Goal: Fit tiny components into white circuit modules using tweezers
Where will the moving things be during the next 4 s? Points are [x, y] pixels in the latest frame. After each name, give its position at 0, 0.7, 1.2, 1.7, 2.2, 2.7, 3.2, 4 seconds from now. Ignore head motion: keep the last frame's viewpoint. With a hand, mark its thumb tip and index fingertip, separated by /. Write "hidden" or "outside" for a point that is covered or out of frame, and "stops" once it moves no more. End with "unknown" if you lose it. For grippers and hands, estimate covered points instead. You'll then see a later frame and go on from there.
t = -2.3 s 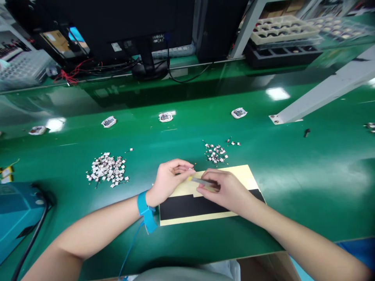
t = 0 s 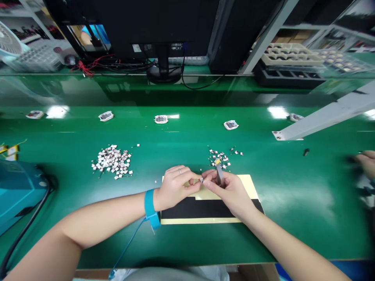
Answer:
metal tweezers with yellow end: [220, 173] [224, 166] [231, 154] [198, 203] [188, 208] [193, 202] [223, 173] [223, 179]
tiny white component: hidden hidden hidden hidden hidden [197, 165] [203, 181] [205, 189]
left hand: [202, 181]/[200, 183] [201, 182]/[199, 183] [144, 146]/[142, 142] [146, 146]/[136, 152] [186, 168]/[189, 166] [202, 167]/[199, 166] [204, 183]/[203, 181] [204, 191]/[203, 190]
right hand: [203, 180]/[205, 185] [205, 178]/[215, 182] [225, 157]/[230, 157] [200, 206]/[196, 195] [201, 203]/[199, 199] [200, 206]/[199, 205] [204, 181]/[208, 184] [205, 191]/[220, 190]

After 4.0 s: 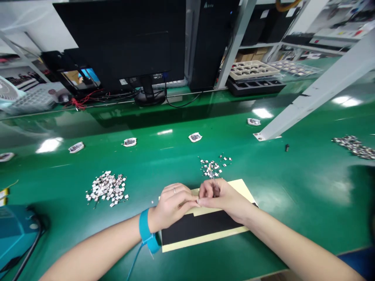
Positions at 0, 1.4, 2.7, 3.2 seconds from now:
metal tweezers with yellow end: [213, 188] [224, 171] hidden hidden
white circuit module: [195, 137] [195, 137] [136, 139] [143, 156]
left hand: [198, 204]/[197, 203] [177, 168]/[183, 180] [116, 162]/[60, 86] [111, 187]/[103, 190]
right hand: [198, 204]/[213, 200] [216, 173]/[220, 174] unknown

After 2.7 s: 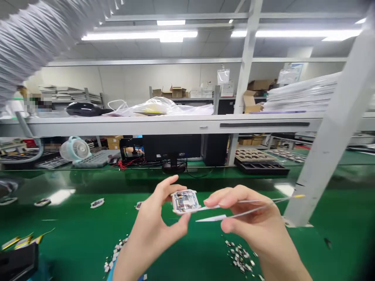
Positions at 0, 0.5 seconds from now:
metal tweezers with yellow end: [249, 209] [238, 236]
white circuit module: [185, 201] [189, 215]
left hand: [183, 213]/[179, 178] [180, 229]/[187, 224]
right hand: [222, 221]/[226, 208] [207, 242]/[212, 225]

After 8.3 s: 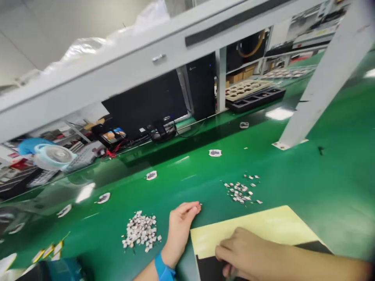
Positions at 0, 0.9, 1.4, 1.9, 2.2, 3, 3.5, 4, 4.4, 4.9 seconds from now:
metal tweezers with yellow end: [232, 274] hidden hidden hidden outside [232, 204] [230, 206] [229, 205] [230, 199] [234, 210]
tiny white component: [200, 205] hidden hidden hidden [220, 221] [214, 218] [217, 219] [216, 218] [217, 219] [219, 222]
left hand: [198, 211]/[200, 208] [227, 230]/[232, 227] [230, 230]/[228, 225] [228, 228]/[225, 222] [221, 224]/[226, 220] [215, 221]/[213, 211] [216, 221]/[216, 214] [217, 221]/[217, 215] [219, 223]/[216, 213] [220, 226]/[217, 215]

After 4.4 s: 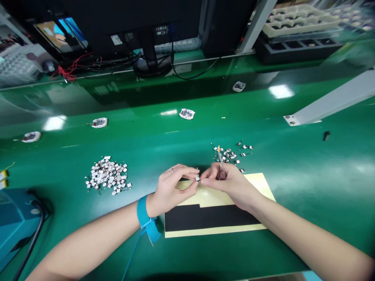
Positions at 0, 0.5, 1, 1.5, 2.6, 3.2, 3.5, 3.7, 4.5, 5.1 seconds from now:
metal tweezers with yellow end: [220, 162] [218, 172] [218, 165] [220, 169] [220, 182] [196, 217] [197, 211] [196, 208] [220, 171] [218, 173]
tiny white component: hidden hidden hidden hidden hidden hidden [181, 176] [200, 173] [200, 183] [201, 187]
left hand: [198, 181]/[199, 173] [198, 183]/[199, 174] [197, 186]/[196, 173] [200, 187]/[198, 176] [128, 168]/[129, 168] [123, 168]/[122, 166] [181, 180]/[184, 176] [201, 177]/[204, 172] [201, 188]/[200, 183] [200, 191]/[201, 189]
right hand: [202, 181]/[214, 181] [199, 183]/[202, 183] [200, 183]/[201, 182] [201, 182]/[201, 181] [217, 179]/[211, 180] [209, 215]/[201, 207] [208, 208]/[197, 202] [212, 199]/[201, 194] [205, 185]/[205, 186] [200, 191]/[206, 193]

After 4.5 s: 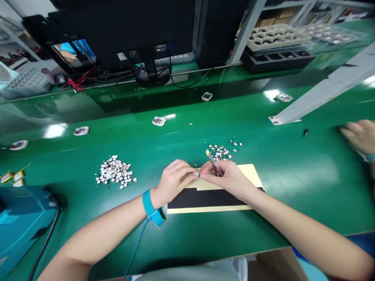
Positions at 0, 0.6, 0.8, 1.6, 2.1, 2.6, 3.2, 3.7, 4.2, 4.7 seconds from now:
metal tweezers with yellow end: [213, 163] [212, 164] [213, 161] [200, 191] [193, 201] [203, 178] [208, 160] [206, 161] [207, 156] hidden
yellow sheet with black adhesive pads: [213, 189] [213, 189] [213, 189] [213, 189] [213, 189] [219, 187] stops
tiny white component: [197, 174] [198, 177] [199, 178] hidden hidden hidden [192, 168] [192, 170] [193, 171] hidden
left hand: [198, 177]/[197, 174] [197, 181]/[199, 179] [198, 182]/[198, 178] [191, 176]/[190, 176] [195, 181]/[197, 179] [192, 171]/[199, 170] [192, 171]/[192, 163] [190, 173]/[191, 162] [194, 177]/[194, 165] [128, 127]/[137, 119]
right hand: [201, 174]/[202, 177] [197, 179]/[203, 182] [200, 181]/[203, 180] [201, 193]/[202, 187] [207, 190]/[204, 194] [204, 185]/[207, 186] [194, 170]/[197, 172] [191, 171]/[196, 173] [194, 174]/[198, 172] [248, 132]/[259, 147]

